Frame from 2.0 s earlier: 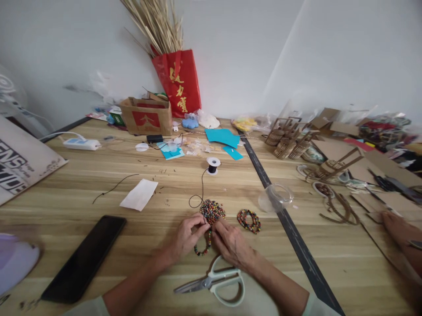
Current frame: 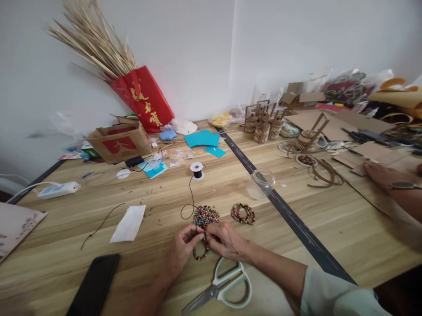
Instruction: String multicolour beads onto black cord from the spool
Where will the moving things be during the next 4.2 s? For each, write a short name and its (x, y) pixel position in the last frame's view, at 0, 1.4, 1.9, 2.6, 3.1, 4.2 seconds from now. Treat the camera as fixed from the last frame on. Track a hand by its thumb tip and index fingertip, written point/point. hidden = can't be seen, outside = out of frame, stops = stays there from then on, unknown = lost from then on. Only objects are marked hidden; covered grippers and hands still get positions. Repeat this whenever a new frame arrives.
left hand: (206, 236)/(202, 234) (202, 231)/(195, 242) (202, 230)/(200, 239) (199, 227)/(200, 236) (200, 227)/(200, 236) (202, 228)/(200, 243)

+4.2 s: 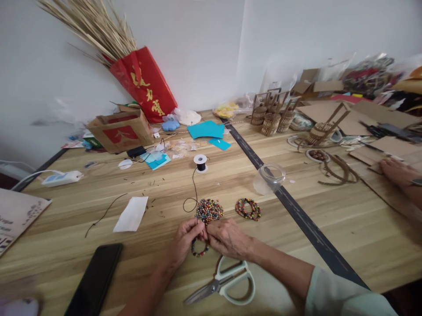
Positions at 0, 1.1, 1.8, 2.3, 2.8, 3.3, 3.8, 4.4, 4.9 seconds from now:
left hand: (205, 223)/(203, 237) (201, 227)/(206, 226) (205, 230)/(201, 240) (202, 225)/(203, 237) (202, 225)/(203, 235) (206, 230)/(203, 234) (207, 232)/(205, 238) (211, 237)/(209, 241) (204, 230)/(202, 215)
right hand: (209, 239)/(208, 242) (210, 234)/(213, 242) (212, 234)/(214, 241) (211, 236)/(214, 242) (209, 240)/(209, 244) (208, 240)/(210, 244) (207, 239)/(215, 243) (207, 240)/(213, 246) (209, 234)/(216, 239)

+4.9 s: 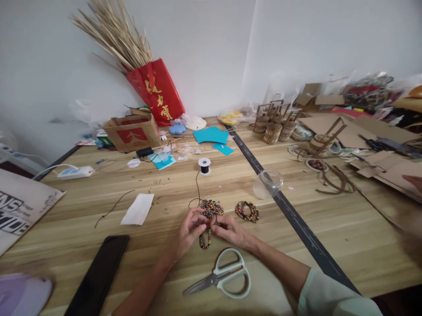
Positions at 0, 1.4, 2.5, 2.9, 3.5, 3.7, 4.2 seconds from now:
multicolour bead loop on black cord: (205, 238) (202, 242) (196, 234) (192, 227) (186, 220) stops
white-handled scissors: (218, 277) (218, 277) (218, 277) (214, 280) (214, 249) (212, 223) (211, 224)
left hand: (207, 225)/(205, 213) (210, 232)/(206, 231) (201, 224)/(199, 225) (192, 217)/(192, 217) (184, 210)/(184, 209) stops
right hand: (211, 228)/(217, 235) (206, 230)/(212, 234) (208, 239)/(212, 242) (226, 287)/(216, 271) (223, 253)/(206, 246) (213, 236)/(205, 218) (214, 240)/(205, 218)

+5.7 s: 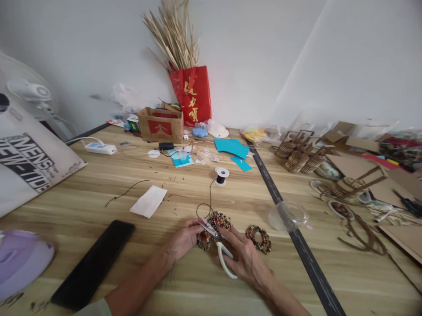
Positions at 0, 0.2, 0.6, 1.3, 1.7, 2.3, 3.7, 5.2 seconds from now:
multicolour bead loop on black cord: (204, 239) (203, 240) (201, 241) (198, 246) (197, 246) (197, 245) (201, 233) (216, 252)
white-handled scissors: (219, 241) (219, 243) (219, 242) (222, 245) (222, 245) (222, 244) (212, 267) (218, 270)
left hand: (206, 227)/(208, 227) (206, 227)/(208, 227) (205, 228)/(207, 227) (204, 232)/(206, 230) (205, 233)/(206, 231) (204, 232)/(205, 230) (202, 225)/(202, 221) (222, 243)/(216, 245)
right hand: (222, 253)/(216, 231) (223, 253)/(215, 232) (222, 253)/(215, 232) (225, 255)/(214, 236) (225, 256)/(215, 236) (225, 255)/(216, 235) (215, 276)/(212, 268) (222, 247)/(222, 247)

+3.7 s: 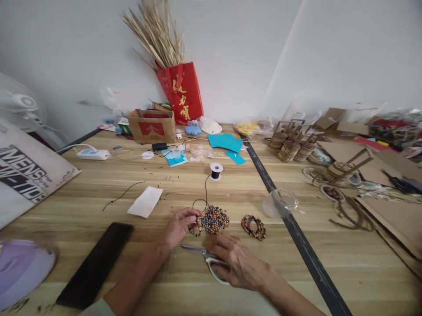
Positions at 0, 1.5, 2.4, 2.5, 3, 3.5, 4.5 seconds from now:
multicolour bead loop on black cord: (196, 226) (211, 243) (212, 241) (212, 241) (211, 242) (194, 224) (185, 214)
white-handled scissors: (208, 257) (214, 259) (214, 259) (214, 259) (214, 259) (210, 256) (224, 225)
left hand: (196, 219)/(197, 216) (216, 234)/(211, 236) (214, 241)/(211, 236) (214, 241)/(211, 236) (215, 241)/(212, 239) (192, 219)/(194, 217) (183, 208)/(183, 205)
right hand: (213, 265)/(209, 258) (216, 237)/(217, 238) (215, 242)/(216, 243) (214, 242)/(217, 243) (212, 244)/(216, 244) (214, 256)/(209, 245) (226, 232)/(220, 220)

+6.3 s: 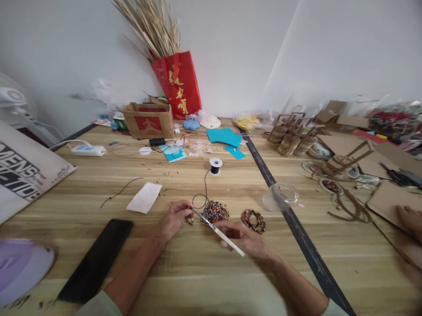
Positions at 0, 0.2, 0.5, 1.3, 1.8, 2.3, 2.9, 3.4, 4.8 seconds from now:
right hand: (219, 247)/(211, 231) (219, 245)/(211, 230) (220, 244)/(212, 232) (218, 237)/(212, 226) (218, 238)/(211, 225) (216, 245)/(212, 230) (216, 241)/(210, 227) stops

